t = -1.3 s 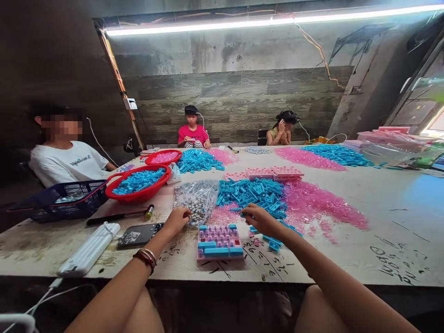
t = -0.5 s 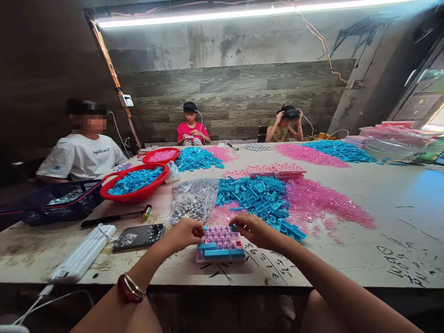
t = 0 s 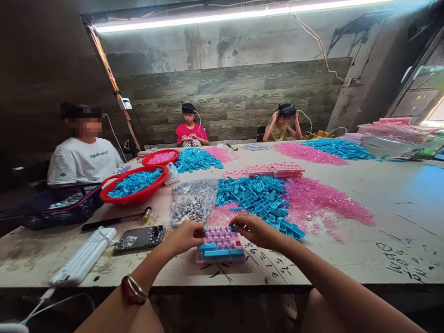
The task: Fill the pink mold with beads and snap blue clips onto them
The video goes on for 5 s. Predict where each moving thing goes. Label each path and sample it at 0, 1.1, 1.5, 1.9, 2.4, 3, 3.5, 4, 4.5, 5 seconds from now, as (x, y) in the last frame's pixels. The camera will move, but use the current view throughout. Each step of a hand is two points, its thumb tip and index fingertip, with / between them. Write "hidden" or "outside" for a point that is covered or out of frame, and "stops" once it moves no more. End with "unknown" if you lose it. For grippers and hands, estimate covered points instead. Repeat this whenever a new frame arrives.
pink mold with beads and blue clips: (220, 244) (220, 244) (220, 244) (220, 244) (221, 243) (226, 244) (229, 244) (227, 247) (223, 245) (221, 247)
blue plastic clip: (233, 228) (233, 231) (233, 233) (232, 233) (236, 235) (235, 231) (232, 232) (219, 236) hidden hidden
left hand: (201, 241)/(204, 241) (199, 241)/(205, 243) (200, 240)/(205, 241) (202, 239)/(206, 235) (206, 255)/(210, 234) (212, 256)/(217, 235) (216, 250)/(219, 234) (215, 241)/(219, 237) (210, 241)/(210, 240) (212, 241)/(211, 243)
right hand: (236, 228)/(229, 229) (237, 231)/(226, 232) (237, 234)/(227, 235) (237, 234)/(227, 235) (242, 240)/(233, 238) (245, 235)/(240, 232) (240, 235)/(236, 234) (226, 239)/(224, 238) (218, 241)/(213, 240) (215, 245)/(212, 247)

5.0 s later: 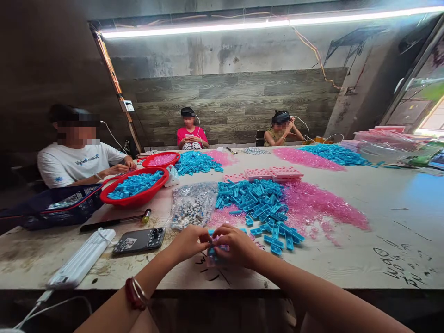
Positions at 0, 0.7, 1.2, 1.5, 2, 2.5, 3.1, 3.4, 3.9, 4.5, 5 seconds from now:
pink mold with beads and blue clips: (221, 250) (215, 250) (215, 251) (214, 250) (213, 251) (217, 251) (231, 248) (226, 247) (217, 248) stops
blue plastic clip: hidden hidden hidden hidden hidden hidden hidden hidden hidden (266, 207) (242, 243)
left hand: (212, 244)/(211, 246) (212, 245)/(208, 249) (210, 244)/(207, 250) (208, 243)/(206, 250) (208, 255)/(207, 256) (209, 253)/(207, 257) (237, 263)/(236, 235) (227, 262)/(228, 236) (189, 219)/(194, 221) (189, 224)/(192, 227) (197, 223)/(199, 223)
right hand: (215, 248)/(213, 250) (213, 244)/(218, 254) (213, 246)/(217, 255) (213, 244)/(216, 254) (212, 247)/(216, 256) (212, 252)/(213, 258) (257, 224)/(251, 221) (251, 222)/(246, 220) (251, 212)/(250, 213) (267, 210)/(269, 211) (247, 244)/(237, 240)

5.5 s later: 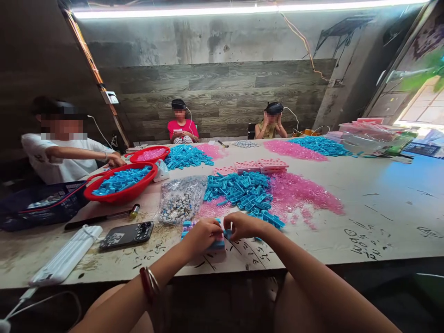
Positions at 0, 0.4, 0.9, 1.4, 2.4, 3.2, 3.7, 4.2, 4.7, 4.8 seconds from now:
blue plastic clip: (228, 233) (230, 226) (231, 223) (231, 225) (224, 226) (221, 231) (217, 235) (217, 233) hidden hidden
left hand: (218, 234)/(225, 238) (219, 235)/(224, 238) (218, 235)/(222, 239) (218, 237)/(222, 241) (215, 234)/(217, 234) stops
right hand: (234, 240)/(227, 233) (235, 232)/(231, 226) (236, 230)/(232, 224) (236, 229)/(232, 224) (228, 231)/(225, 225) (223, 237)/(221, 230) (220, 239)/(217, 238) (221, 239)/(219, 242) stops

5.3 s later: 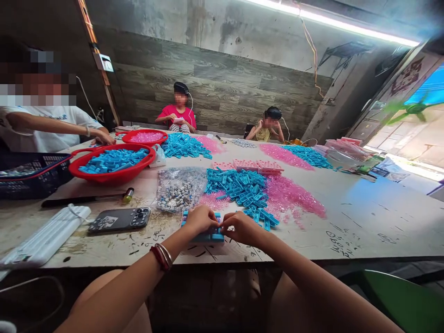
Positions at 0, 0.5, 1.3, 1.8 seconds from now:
pink mold with beads and blue clips: (204, 228) (205, 227) (223, 216) (224, 220)
left hand: (220, 224)/(216, 225) (215, 247)/(220, 214) (233, 236)/(218, 196) (217, 245)/(215, 201)
right hand: (224, 232)/(221, 236) (226, 226)/(221, 227) (225, 211)/(224, 222) (226, 213)/(230, 226)

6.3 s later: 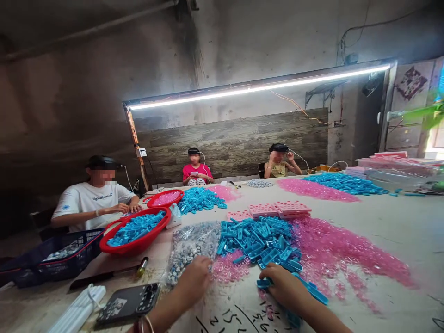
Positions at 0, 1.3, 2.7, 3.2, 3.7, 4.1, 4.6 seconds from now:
empty pink mold: hidden hidden (251, 215) (245, 217) outside stops
left hand: (207, 270)/(215, 267) (190, 269)/(199, 266) (193, 259)/(200, 257) (193, 262)/(200, 262) stops
right hand: (277, 288)/(261, 282) (284, 277)/(269, 266) (262, 213)/(259, 214) (247, 219)/(245, 217) outside outside (278, 277)/(261, 268)

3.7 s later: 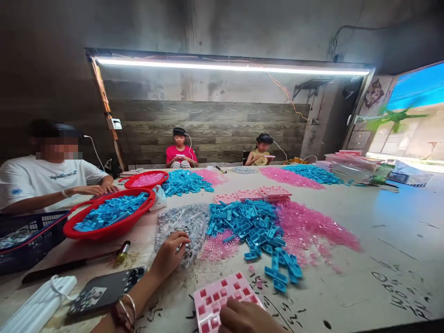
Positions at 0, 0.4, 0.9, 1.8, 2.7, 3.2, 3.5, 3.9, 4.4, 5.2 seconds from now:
empty pink mold: (226, 304) (223, 304) (226, 304) (226, 304) (226, 304) (225, 303) (227, 305) (223, 303) (225, 303) (223, 291)
right hand: (217, 330)/outside outside/(215, 328) (266, 253)/(251, 246) (242, 257)/(229, 252) (243, 255)/(235, 258) (227, 296)/(218, 293) (234, 276)/(226, 273) (232, 322)/(217, 314) outside/(209, 315) (225, 302)/(232, 279)

